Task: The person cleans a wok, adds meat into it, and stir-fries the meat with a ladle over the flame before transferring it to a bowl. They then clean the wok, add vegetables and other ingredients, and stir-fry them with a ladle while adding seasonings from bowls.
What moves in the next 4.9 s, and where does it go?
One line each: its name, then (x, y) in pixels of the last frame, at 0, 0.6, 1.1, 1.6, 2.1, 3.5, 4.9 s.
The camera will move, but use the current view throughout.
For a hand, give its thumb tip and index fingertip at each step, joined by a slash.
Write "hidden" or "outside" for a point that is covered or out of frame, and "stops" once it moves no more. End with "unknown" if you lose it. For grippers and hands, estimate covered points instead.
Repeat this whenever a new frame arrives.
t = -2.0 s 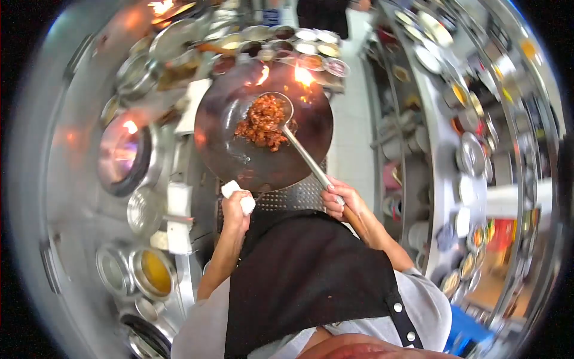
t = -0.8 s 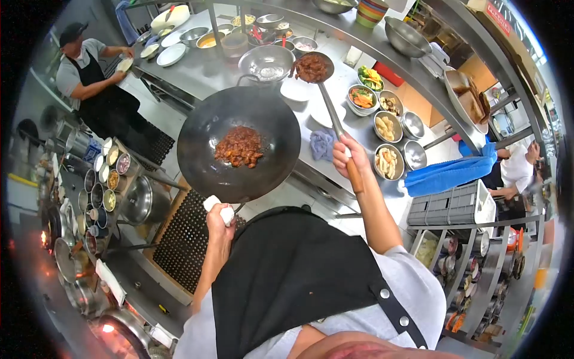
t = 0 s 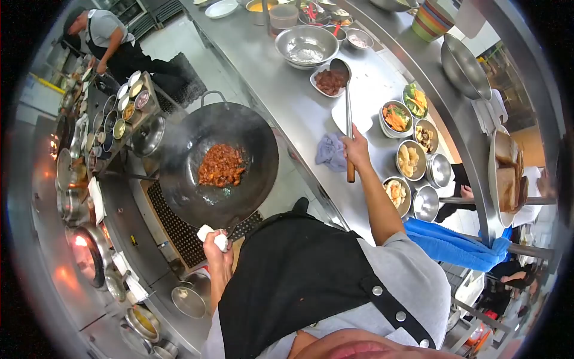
large black wok: (219, 166) (210, 196) (203, 203) (211, 221) (244, 186) (239, 176) (188, 205)
steel ladle with wooden handle: (348, 112) (290, 173) (245, 213) (229, 254) (298, 215) (374, 160) (299, 165)
small folded white cloth: (213, 237) (205, 250) (195, 239) (205, 260) (229, 243) (228, 239) (194, 254)
glazed brown meat pieces: (222, 166) (221, 185) (196, 163) (203, 217) (258, 157) (351, 120) (351, 120)
left hand: (215, 229)/(215, 228) (206, 239)/(205, 240) (197, 233)/(196, 234) (207, 254)/(205, 254) (234, 236)/(232, 236) (231, 232)/(229, 231) (197, 246)/(196, 247)
right hand: (343, 137)/(350, 123) (298, 223)/(301, 194) (258, 238)/(256, 212) (238, 263)/(237, 252) (324, 239)/(312, 226) (372, 186)/(381, 167) (318, 206)/(310, 179)

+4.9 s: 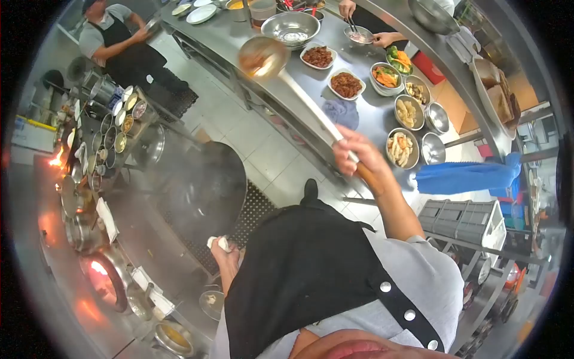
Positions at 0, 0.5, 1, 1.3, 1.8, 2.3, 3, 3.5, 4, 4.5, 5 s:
large black wok: (205, 193) (220, 141) (264, 87) (253, 63) (258, 45) (273, 46) (179, 199) (114, 259) (101, 283) (97, 287) (98, 287)
steel ladle with wooden handle: (314, 109) (349, 78) (341, 98) (281, 59) (319, 36) (396, 92) (196, 163) (106, 220) (63, 246) (75, 264) (74, 263)
small folded white cloth: (218, 243) (230, 204) (246, 148) (228, 118) (234, 97) (250, 92) (185, 247) (133, 289) (113, 294) (107, 289) (105, 289)
left hand: (220, 233)/(219, 235) (232, 194)/(229, 194) (250, 140)/(248, 141) (233, 113)/(232, 112) (240, 90)/(236, 91) (256, 86)/(252, 86) (183, 239)/(188, 240) (128, 284)/(130, 286) (110, 292)/(112, 292) (104, 288)/(106, 288) (101, 290)/(104, 288)
right hand: (340, 141)/(326, 123) (355, 98)/(357, 82) (357, 126)/(354, 111) (314, 86)/(307, 71) (347, 62)/(341, 45) (420, 119)/(416, 101) (220, 166)/(237, 166) (123, 221)/(127, 215) (68, 241)/(70, 239) (75, 261)/(76, 261) (72, 254)/(73, 253)

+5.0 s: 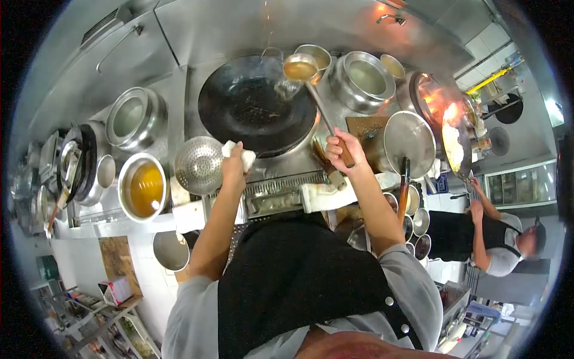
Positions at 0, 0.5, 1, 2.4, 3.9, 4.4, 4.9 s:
steel ladle with wooden handle: (321, 108) (365, 104) (365, 93) (343, 109) (245, 139) (242, 146) (237, 137)
small folded white cloth: (239, 153) (224, 216) (239, 154) (248, 176) (232, 169) (223, 175) (232, 171)
bamboo wok brush: (326, 163) (326, 163) (326, 163) (326, 163) (270, 95) (242, 103) (272, 112)
left hand: (240, 143)/(243, 148) (223, 201)/(226, 200) (242, 143)/(245, 145) (249, 165)/(261, 158) (234, 160)/(243, 162) (218, 164)/(234, 161) (242, 169)/(241, 165)
right hand: (338, 125)/(336, 129) (358, 114)/(363, 103) (367, 100)/(367, 103) (350, 120)/(350, 124) (278, 103)/(275, 92) (258, 100)/(256, 96) (277, 107)/(278, 100)

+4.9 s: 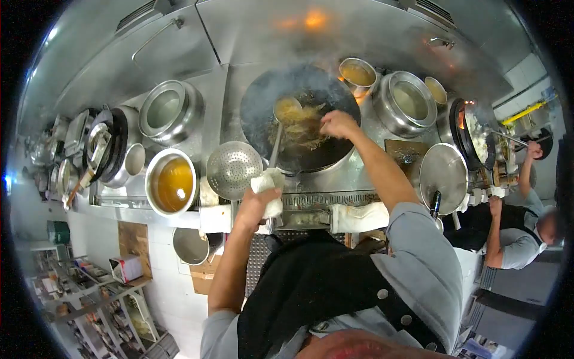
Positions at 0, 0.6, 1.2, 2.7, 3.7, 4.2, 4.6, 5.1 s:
steel ladle with wooden handle: (275, 151) (283, 154) (279, 146) (238, 188) stops
small folded white cloth: (268, 189) (261, 190) (258, 187) (282, 169) (276, 170) (269, 166) (258, 168) (234, 158)
bamboo wok brush: (314, 128) (286, 118) (335, 109) (327, 90) (298, 83) (376, 99) (364, 179) (381, 247)
left hand: (279, 189)/(278, 185) (263, 180)/(272, 180) (266, 193)/(264, 187) (281, 159)/(284, 162) (282, 163)/(281, 163) (274, 153)/(277, 161) (266, 166)/(267, 163) (243, 154)/(242, 152)
right hand: (320, 126)/(321, 117) (305, 113)/(302, 106) (342, 112)/(345, 104) (332, 105)/(332, 101) (310, 99)/(312, 96) (380, 118)/(384, 113) (364, 205)/(373, 193) (380, 269)/(389, 261)

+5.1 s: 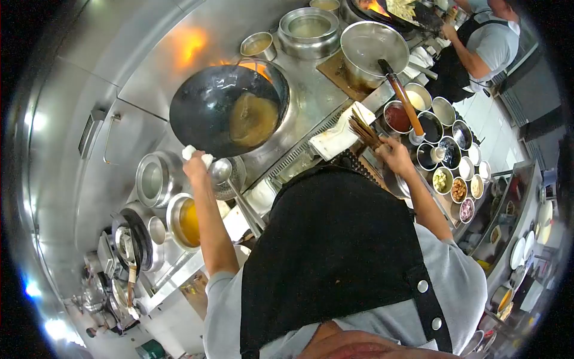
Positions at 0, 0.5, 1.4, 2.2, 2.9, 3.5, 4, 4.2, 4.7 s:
large black wok: (226, 111) (226, 94) (235, 115) (236, 103) stops
steel ladle with wooden handle: (244, 203) (244, 203) hidden (244, 194) (262, 7) (315, 36) (318, 46) (324, 54) (308, 31)
small folded white cloth: (197, 156) (191, 127) (231, 163) (269, 287) (290, 258) hidden hidden hidden (293, 257)
bamboo wok brush: (369, 136) (315, 56) (324, 105) (327, 109) stops
left hand: (200, 148)/(200, 149) (194, 122)/(187, 125) (233, 160)/(228, 156) (275, 281)/(267, 279) (298, 247)/(295, 246) unknown
right hand: (380, 151)/(384, 140) (325, 63)/(326, 56) (333, 108)/(334, 105) (262, 219)/(263, 219) (261, 20)/(265, 18) (312, 41)/(313, 41) (326, 55)/(322, 56) (327, 70)/(329, 71) (302, 27)/(304, 28)

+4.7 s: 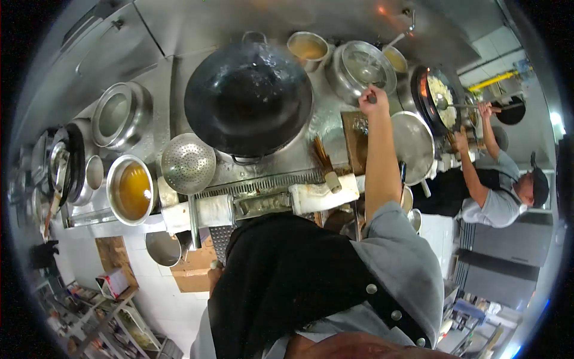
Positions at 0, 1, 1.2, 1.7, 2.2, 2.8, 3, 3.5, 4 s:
steel ladle with wooden handle: (370, 85) (365, 106) (354, 126) (347, 166) (338, 155) (169, 185) (169, 188) (184, 174) (319, 114)
small folded white cloth: (216, 266) (214, 272) (210, 269) (211, 280) (226, 287) (199, 286) (194, 283) (167, 270) (215, 199)
left hand: (227, 266)/(222, 265) (225, 269)/(221, 268) (215, 268)/(214, 268) (217, 277)/(218, 279) (230, 287)/(227, 288) (203, 285)/(201, 286) (198, 282)/(196, 283) (174, 266)/(166, 268) (222, 199)/(217, 190)
right hand: (371, 82)/(372, 84) (369, 126)/(367, 130) (358, 152)/(359, 154) (341, 203)/(354, 186) (321, 218)/(328, 198) (162, 220)/(154, 203) (161, 221)/(156, 203) (187, 213)/(177, 208) (319, 151)/(326, 132)

